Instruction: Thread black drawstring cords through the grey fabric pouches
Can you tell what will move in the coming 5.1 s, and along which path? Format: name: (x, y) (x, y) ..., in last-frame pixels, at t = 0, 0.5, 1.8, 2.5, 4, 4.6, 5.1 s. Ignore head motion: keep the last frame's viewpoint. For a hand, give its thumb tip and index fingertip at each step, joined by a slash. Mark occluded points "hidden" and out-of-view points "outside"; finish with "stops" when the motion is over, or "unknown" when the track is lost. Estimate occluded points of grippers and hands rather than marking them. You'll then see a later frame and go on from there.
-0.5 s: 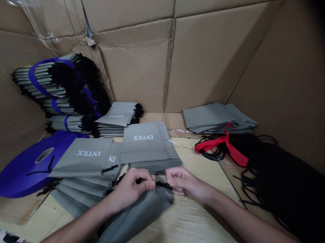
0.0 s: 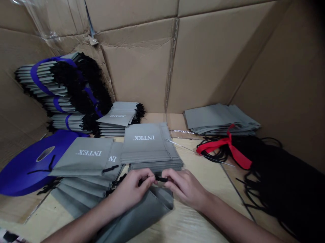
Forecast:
grey INTEX pouch with black drawstring: (138, 215) (139, 215) (145, 227) (146, 231) (91, 157) (104, 143) (100, 168)
grey INTEX pouch with black drawstring: (83, 156) (83, 156) (83, 156) (83, 156) hidden (111, 125) (191, 145)
left hand: (156, 177)/(155, 186) (159, 182)/(156, 194) (166, 187)/(158, 203) (165, 194)/(158, 213) outside (72, 178)/(90, 170) (116, 126)/(121, 128)
right hand: (165, 183)/(162, 178) (158, 188)/(158, 186) (168, 192)/(161, 189) (168, 195)/(163, 193) unknown

